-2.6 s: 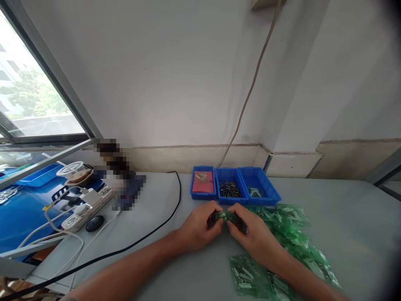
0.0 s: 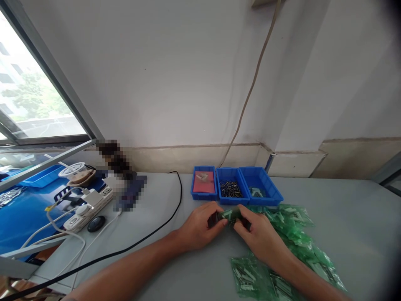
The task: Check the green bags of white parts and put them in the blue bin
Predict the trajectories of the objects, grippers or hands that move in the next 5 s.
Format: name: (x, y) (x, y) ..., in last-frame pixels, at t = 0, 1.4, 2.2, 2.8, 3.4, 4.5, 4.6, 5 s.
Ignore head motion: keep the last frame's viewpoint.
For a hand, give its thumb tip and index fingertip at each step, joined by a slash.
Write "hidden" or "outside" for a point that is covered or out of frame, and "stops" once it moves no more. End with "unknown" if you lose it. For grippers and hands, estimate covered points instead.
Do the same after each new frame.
green bag of white parts: (230, 216) (227, 215) (227, 212) (227, 213) (227, 211) (225, 207) (224, 208) (223, 213)
left hand: (227, 222)/(224, 222) (225, 220)/(222, 222) (225, 218)/(219, 220) (224, 217)/(219, 220) (223, 215)/(219, 218) (222, 211)/(218, 217) (221, 210)/(217, 215) (222, 215)/(220, 217)
right hand: (237, 220)/(242, 227) (234, 221)/(232, 224) (234, 218)/(238, 225) (235, 219)/(238, 226) (233, 218)/(233, 221) (233, 211)/(236, 210) (233, 211)/(236, 210) (230, 217)/(229, 219)

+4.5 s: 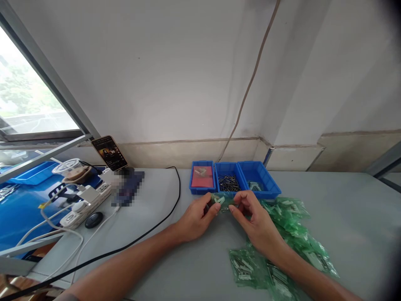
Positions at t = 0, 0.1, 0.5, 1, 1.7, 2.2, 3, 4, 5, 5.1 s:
green bag of white parts: (223, 201) (223, 202) (222, 207) (222, 210) (222, 209) (223, 209) (224, 201) (224, 206) stops
left hand: (220, 205)/(217, 211) (219, 204)/(216, 210) (220, 209)/(218, 211) (218, 206)/(223, 202) (217, 203)/(219, 197) (217, 206)/(220, 197) (221, 207)/(220, 208) (216, 208)/(223, 196) (212, 201)/(220, 198) (212, 203)/(219, 191)
right hand: (232, 205)/(235, 204) (232, 205)/(235, 204) (228, 211)/(227, 213) (230, 208)/(230, 211) (234, 204)/(229, 208) (235, 204)/(229, 206) (235, 203)/(230, 201) stops

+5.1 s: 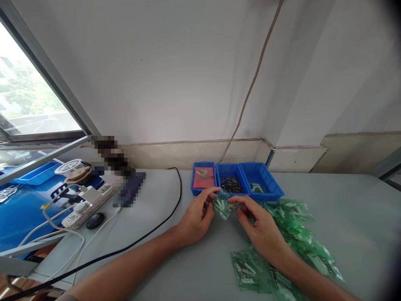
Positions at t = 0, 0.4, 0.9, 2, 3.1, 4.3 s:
left hand: (214, 204)/(221, 192) (221, 206)/(218, 214) (214, 205)/(222, 198) (218, 204)/(214, 213) (222, 207)/(216, 206) (222, 209)/(217, 214)
right hand: (237, 208)/(230, 203) (234, 207)/(231, 207) (238, 207)/(231, 204) (235, 214)/(229, 209) (233, 209)/(232, 215) (231, 210)/(235, 213)

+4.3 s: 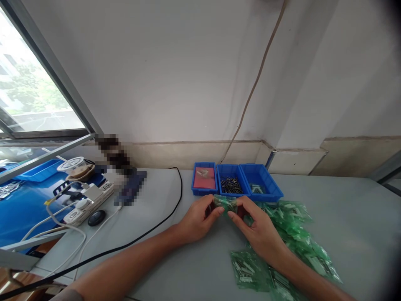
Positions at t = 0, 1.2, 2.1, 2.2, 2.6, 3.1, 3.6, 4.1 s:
left hand: (222, 209)/(217, 214) (223, 210)/(215, 215) (223, 209)/(220, 194) (223, 209)/(220, 192) (222, 211)/(224, 198) (222, 212)/(226, 200) (220, 212)/(229, 200) (222, 207)/(219, 213)
right hand: (232, 210)/(234, 213) (234, 208)/(238, 219) (234, 206)/(233, 200) (234, 207)/(233, 201) (232, 207)/(233, 203) (231, 209)/(232, 206) (234, 204)/(235, 202) (232, 207)/(234, 212)

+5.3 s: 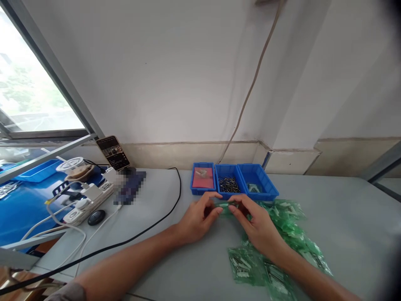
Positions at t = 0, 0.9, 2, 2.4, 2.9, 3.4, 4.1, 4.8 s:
green bag of white parts: (225, 206) (253, 184) stops
green bag of white parts: (243, 263) (233, 226) (223, 208) stops
left hand: (222, 211)/(221, 204) (228, 230)/(234, 221) (224, 211)/(218, 215) (223, 211)/(216, 216) (223, 211)/(216, 218) (224, 213)/(219, 219) (224, 213)/(216, 219) (224, 213)/(219, 218)
right hand: (233, 205)/(230, 203) (264, 172)/(260, 171) (229, 212)/(230, 215) (230, 210)/(236, 221) (230, 213)/(237, 222) (229, 214)/(235, 224) (231, 210)/(232, 218) (229, 213)/(235, 223)

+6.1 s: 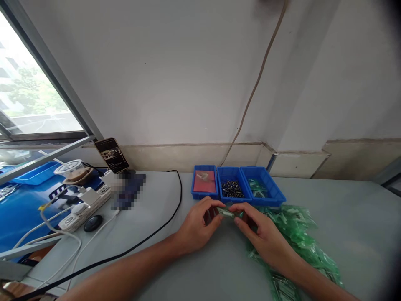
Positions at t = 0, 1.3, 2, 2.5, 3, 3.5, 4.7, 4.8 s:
green bag of white parts: (228, 212) (219, 211) (228, 214) (228, 215) (232, 219) (227, 220) stops
left hand: (221, 215)/(225, 210) (212, 200)/(206, 214) (222, 212)/(225, 219) (227, 220)/(225, 218) (229, 224)/(227, 223) (226, 227)/(225, 223) (221, 220)/(226, 219) (222, 217)/(229, 217)
right hand: (236, 217)/(230, 212) (234, 219)/(234, 226) (236, 217)/(236, 223) (234, 219)/(235, 224) (234, 221)/(234, 227) (232, 220)/(240, 233) (232, 221)/(232, 227) (233, 220)/(232, 226)

